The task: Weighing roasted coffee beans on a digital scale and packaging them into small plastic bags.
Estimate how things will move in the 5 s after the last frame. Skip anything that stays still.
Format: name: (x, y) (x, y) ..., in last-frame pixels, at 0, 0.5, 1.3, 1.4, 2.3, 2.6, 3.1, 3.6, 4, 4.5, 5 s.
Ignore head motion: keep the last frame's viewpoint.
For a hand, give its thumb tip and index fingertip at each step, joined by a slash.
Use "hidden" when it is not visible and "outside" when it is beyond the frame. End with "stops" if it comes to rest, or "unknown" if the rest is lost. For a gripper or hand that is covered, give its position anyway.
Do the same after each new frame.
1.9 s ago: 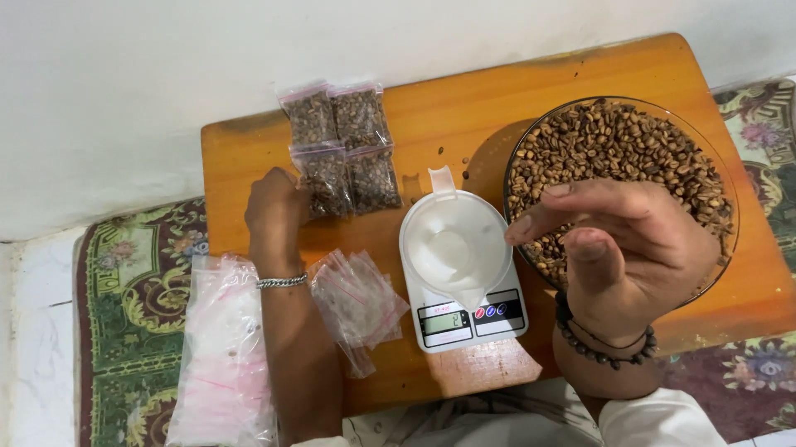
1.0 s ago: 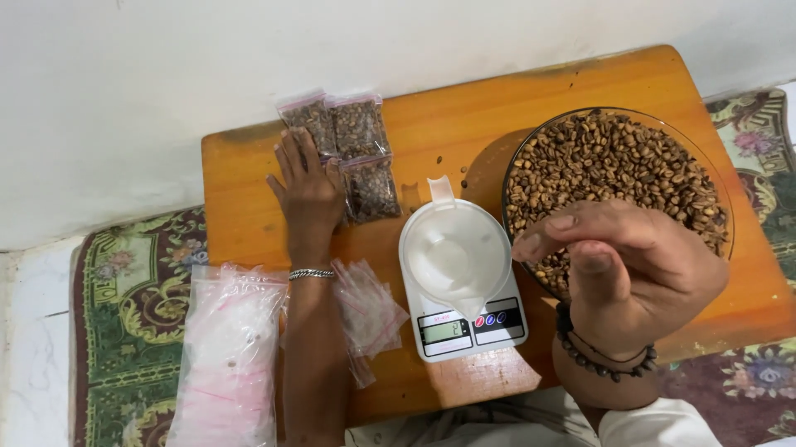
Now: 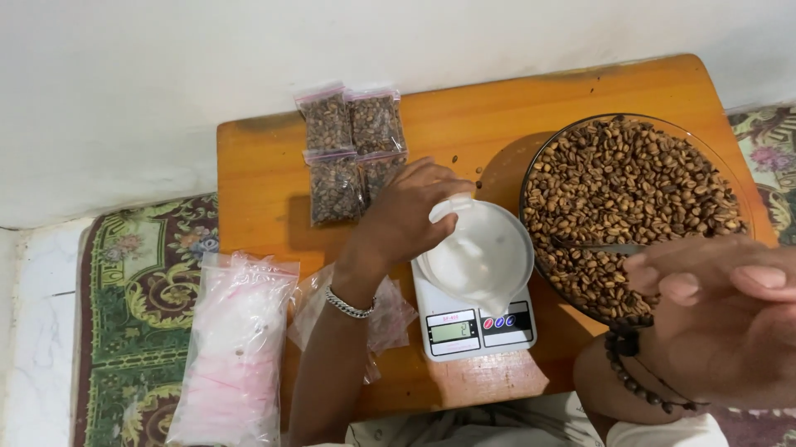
metal spoon: (597, 247) (597, 247) (615, 243) (623, 246) (643, 252) (575, 262) (532, 271) (684, 299) (655, 274) (640, 278) (544, 273)
left hand: (451, 218)/(468, 191) (434, 233)/(425, 223) (443, 231)/(426, 208) (443, 221)/(427, 181) (397, 228)/(395, 204) (404, 227)/(402, 215) (393, 226)/(398, 213) (376, 230)/(394, 225) (378, 230)/(396, 217) (378, 226)/(398, 211) (376, 227)/(403, 216)
right hand: outside/(743, 275) (775, 312)/(778, 261) (639, 244)/(632, 230) (663, 245)/(651, 236) (707, 289)/(689, 277) (623, 287)/(612, 279) (557, 309)/(551, 298) (758, 315)/(729, 309) (702, 291)/(679, 283) (706, 320)/(686, 303) (570, 306)/(561, 297)

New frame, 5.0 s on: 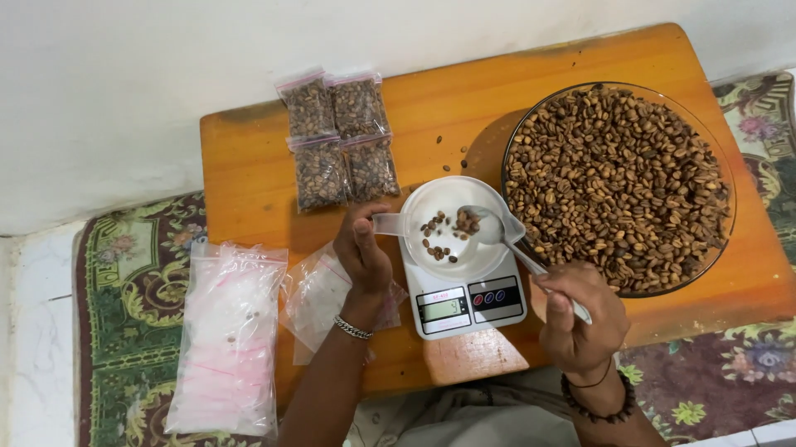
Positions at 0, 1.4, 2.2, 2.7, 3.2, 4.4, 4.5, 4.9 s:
metal spoon: (520, 255) (628, 230) (559, 253) (576, 235) (558, 221) (523, 261) (513, 263) (638, 289)
right hand: (554, 288)/(545, 280) (704, 264)/(682, 251) (619, 290)/(612, 282) (641, 252)/(623, 240) (605, 236)/(598, 228) (560, 309)/(555, 294) (548, 315)/(541, 305) (755, 326)/(720, 308)

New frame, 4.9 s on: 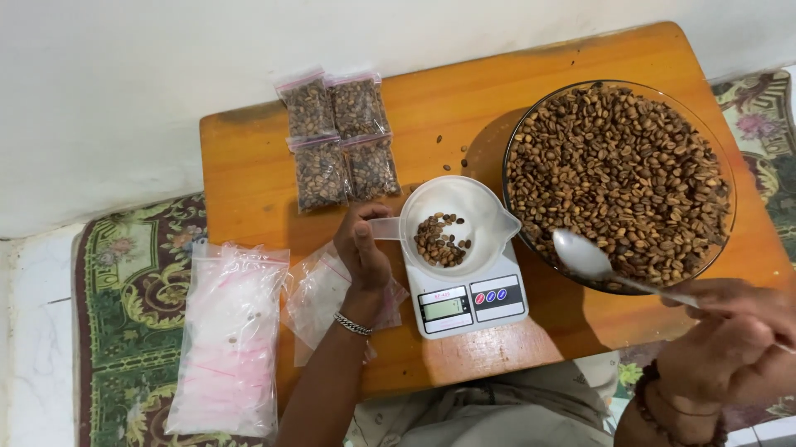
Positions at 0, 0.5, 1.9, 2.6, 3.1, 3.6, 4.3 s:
metal spoon: (641, 286) (610, 264) (556, 250) (612, 232) (600, 237) (511, 253) (724, 175)
right hand: (757, 322)/(722, 304) (679, 290)/(659, 271) (622, 300)/(603, 284) (671, 257)/(651, 244) (683, 284)/(659, 267) (553, 299)/(538, 288) (763, 212)/(748, 192)

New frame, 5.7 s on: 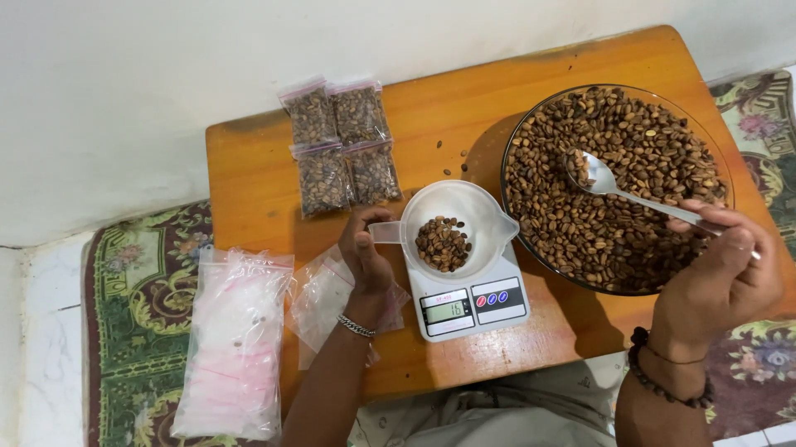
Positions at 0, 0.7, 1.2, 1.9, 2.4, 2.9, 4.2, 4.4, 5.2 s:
metal spoon: (650, 204) (538, 252) (593, 223) (610, 228) (554, 247) (578, 224) (633, 210) (629, 207) (586, 235)
left hand: (357, 240)/(389, 219) (360, 239)/(392, 219) (348, 240)/(387, 217) (355, 212)/(386, 208) (361, 204)/(382, 204) stops
right hand: (746, 228)/(713, 212) (601, 296)/(574, 280) (674, 245)/(646, 233) (719, 273)/(688, 255) (647, 308)/(612, 278) (665, 246)/(637, 234) (709, 276)/(686, 241) (683, 250)/(663, 239) (696, 298)/(675, 280)

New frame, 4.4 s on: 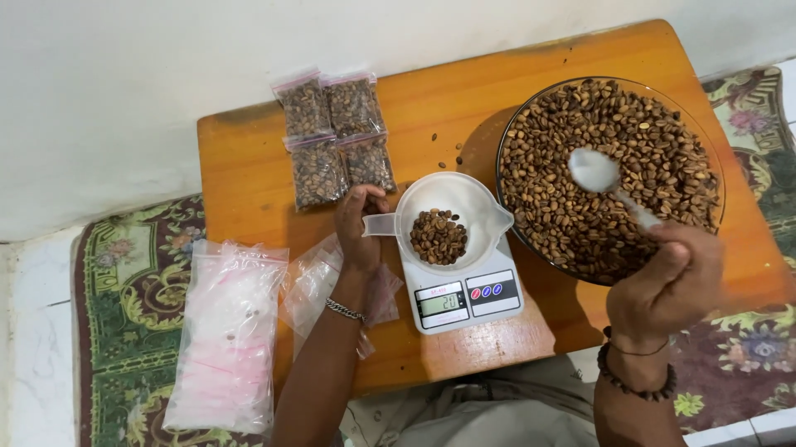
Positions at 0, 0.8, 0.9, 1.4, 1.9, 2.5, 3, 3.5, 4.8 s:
metal spoon: (626, 199) (583, 226) (554, 229) (597, 251) (573, 228) (599, 227) (550, 247) (585, 231) (662, 125)
right hand: (679, 240)/(659, 231) (691, 288)/(670, 271) (642, 304)/(621, 283) (707, 296)/(672, 271) (636, 260)/(625, 243) (639, 243)/(640, 237) (587, 272)/(583, 262) (622, 256)/(620, 256) (667, 151)/(669, 147)

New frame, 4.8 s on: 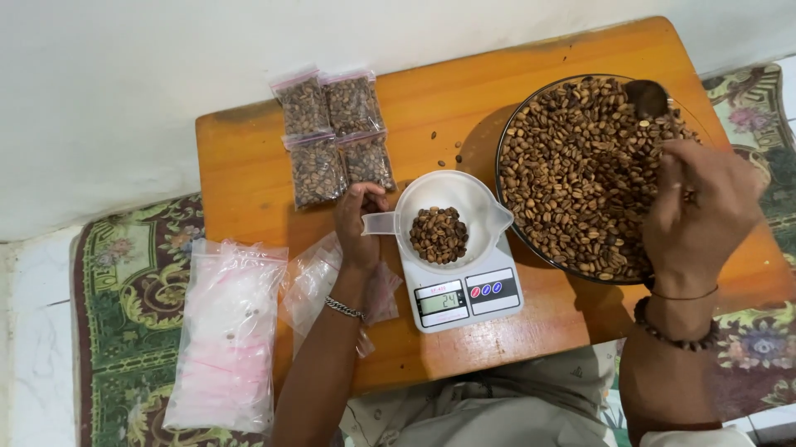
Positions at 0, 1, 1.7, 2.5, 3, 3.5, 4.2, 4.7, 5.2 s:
metal spoon: (659, 124) (635, 191) (572, 225) (616, 208) (555, 232) (607, 234) (601, 226) (588, 229) (591, 203)
right hand: (664, 150)/(666, 146) (674, 202)/(676, 197) (606, 255)/(601, 247) (651, 219)/(645, 215) (590, 260)/(583, 257) (661, 241)/(637, 237) (652, 251)/(636, 241) (627, 257)/(616, 251) (604, 209)/(602, 210)

